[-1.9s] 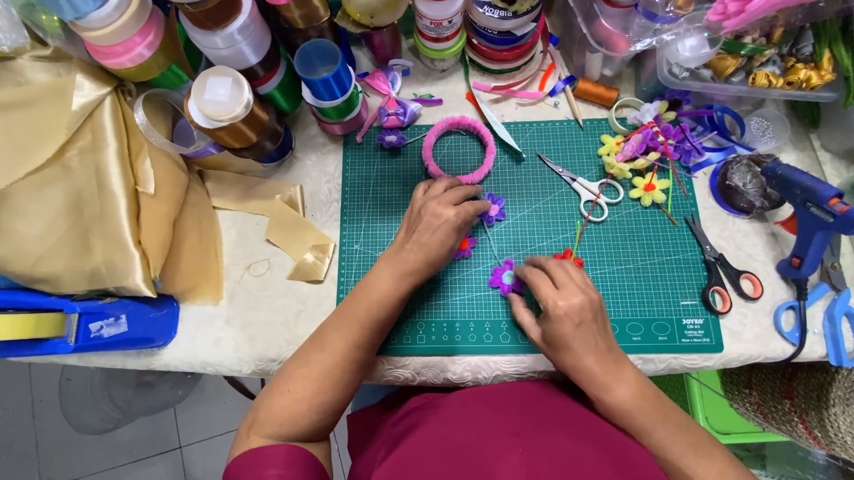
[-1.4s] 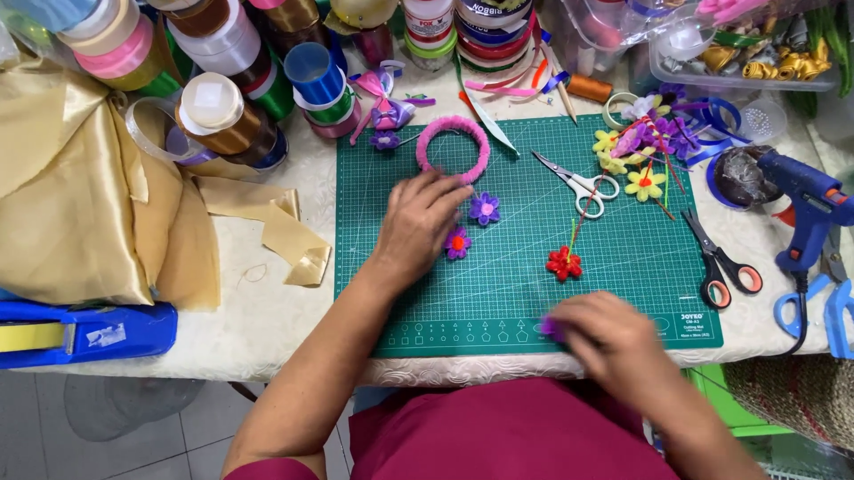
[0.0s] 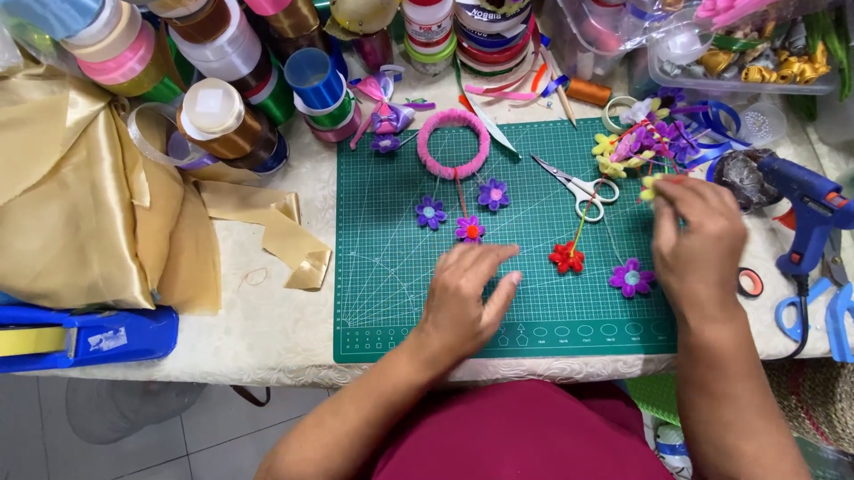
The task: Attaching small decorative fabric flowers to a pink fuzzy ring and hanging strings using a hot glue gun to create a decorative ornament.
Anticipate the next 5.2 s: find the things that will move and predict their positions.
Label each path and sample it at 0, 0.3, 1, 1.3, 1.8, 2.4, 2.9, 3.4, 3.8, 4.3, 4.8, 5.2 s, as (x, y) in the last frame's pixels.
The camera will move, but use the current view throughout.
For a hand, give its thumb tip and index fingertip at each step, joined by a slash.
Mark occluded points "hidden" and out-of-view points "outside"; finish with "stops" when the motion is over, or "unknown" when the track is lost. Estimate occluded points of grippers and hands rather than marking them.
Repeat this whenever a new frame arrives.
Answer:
yellow flower with orange center: (650, 188) (537, 302) (499, 295) (501, 303) (499, 306) (495, 299) (479, 301) (457, 295) (435, 277) (456, 298) stops
left hand: (518, 276)/(518, 251) (546, 326)/(541, 280) (498, 296)/(496, 292) (502, 302)/(500, 288) (507, 307)/(501, 294) (500, 294)/(501, 293) (483, 297)/(485, 298) (457, 288)/(457, 287) (436, 277)/(437, 273) (464, 301)/(460, 289) (462, 294)/(458, 291) (455, 293)/(455, 291)
right hand: (660, 197)/(654, 181) (549, 293)/(545, 285) (513, 281)/(513, 265) (508, 275)/(503, 279) (508, 279)/(511, 293) (505, 281)/(506, 294) (490, 286)/(494, 295) (475, 271)/(474, 264) (439, 293)/(433, 291) (463, 280)/(459, 278) (473, 280)/(472, 286) (463, 297)/(466, 299)

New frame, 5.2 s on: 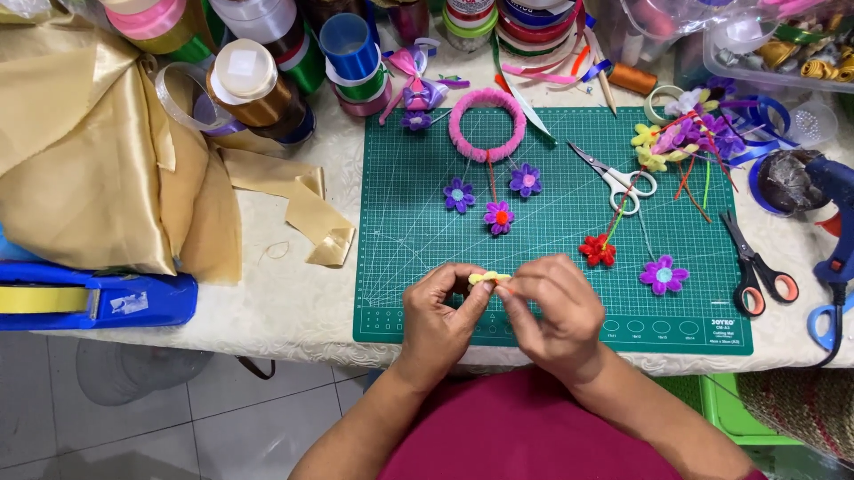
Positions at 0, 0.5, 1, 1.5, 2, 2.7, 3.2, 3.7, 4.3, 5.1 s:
yellow flower with orange center: (488, 279) (454, 263) (427, 235) (433, 219) (438, 209) (437, 210) (428, 208) (428, 208) (424, 205) (425, 197)
left hand: (488, 279)/(487, 277) (453, 263)/(454, 256) (428, 234)/(409, 212) (422, 225)/(436, 220) (428, 223)/(439, 206) (431, 225)/(439, 209) (417, 217)/(425, 215) (416, 217)/(424, 216) (427, 220)/(426, 212) (426, 214)/(426, 211)
right hand: (498, 284)/(501, 286) (498, 229)/(486, 222) (462, 215)/(459, 196) (463, 199)/(468, 202) (462, 203)/(464, 201) (458, 199)/(455, 197) (458, 199)/(456, 200) (459, 201)/(454, 202) (454, 199)/(451, 200) (449, 198)/(449, 201)

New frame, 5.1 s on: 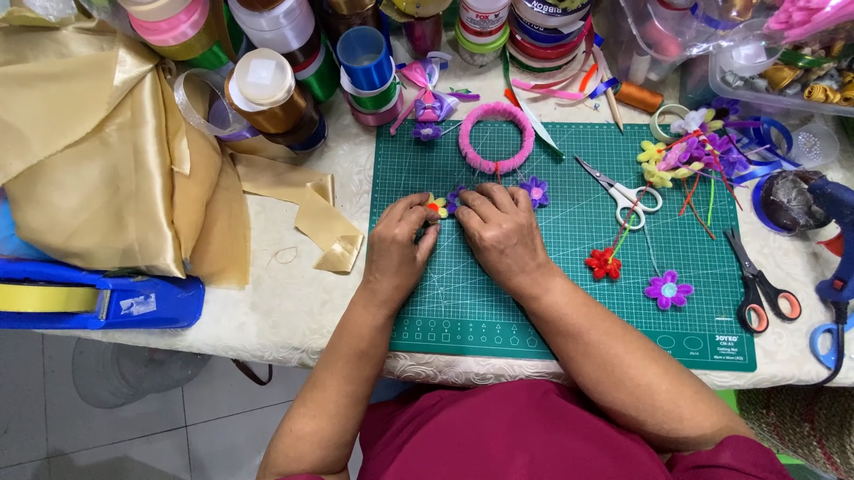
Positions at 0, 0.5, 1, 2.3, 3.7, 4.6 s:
yellow flower with red stem: (650, 153) (650, 153) (650, 153) (538, 304) (514, 286) (524, 292)
left hand: (435, 224)/(435, 220) (434, 223)/(434, 219) (439, 228)/(436, 218) (554, 320)/(548, 257) (520, 284)/(509, 282) (536, 298)/(519, 267)
right hand: (459, 209)/(459, 211) (457, 214)/(458, 215) (479, 215)/(470, 215) (597, 255)/(590, 261) (538, 287)/(541, 282) (539, 291)/(537, 288)

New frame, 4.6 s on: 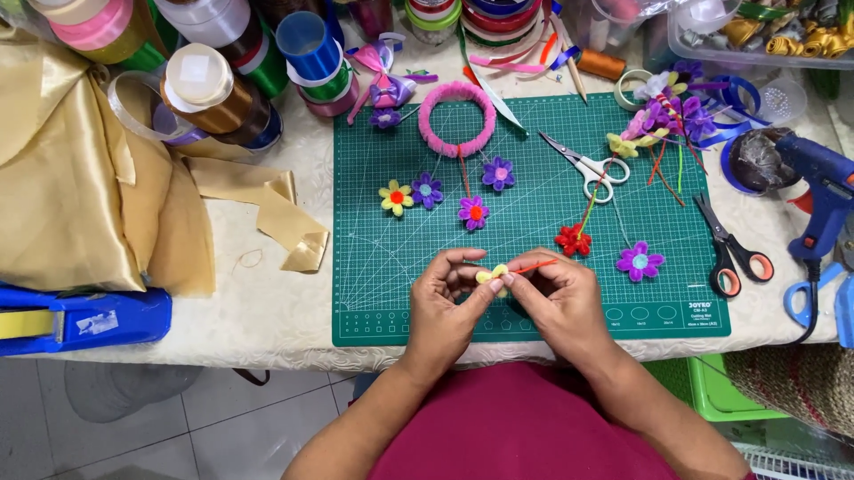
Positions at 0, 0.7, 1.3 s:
yellow flower with red stem: (492, 276) (474, 269) (495, 284)
left hand: (502, 282)/(484, 252) (476, 269)/(459, 246) (502, 288)/(486, 258)
right hand: (504, 275)/(502, 272) (616, 205)/(623, 207) (514, 282)/(507, 276)

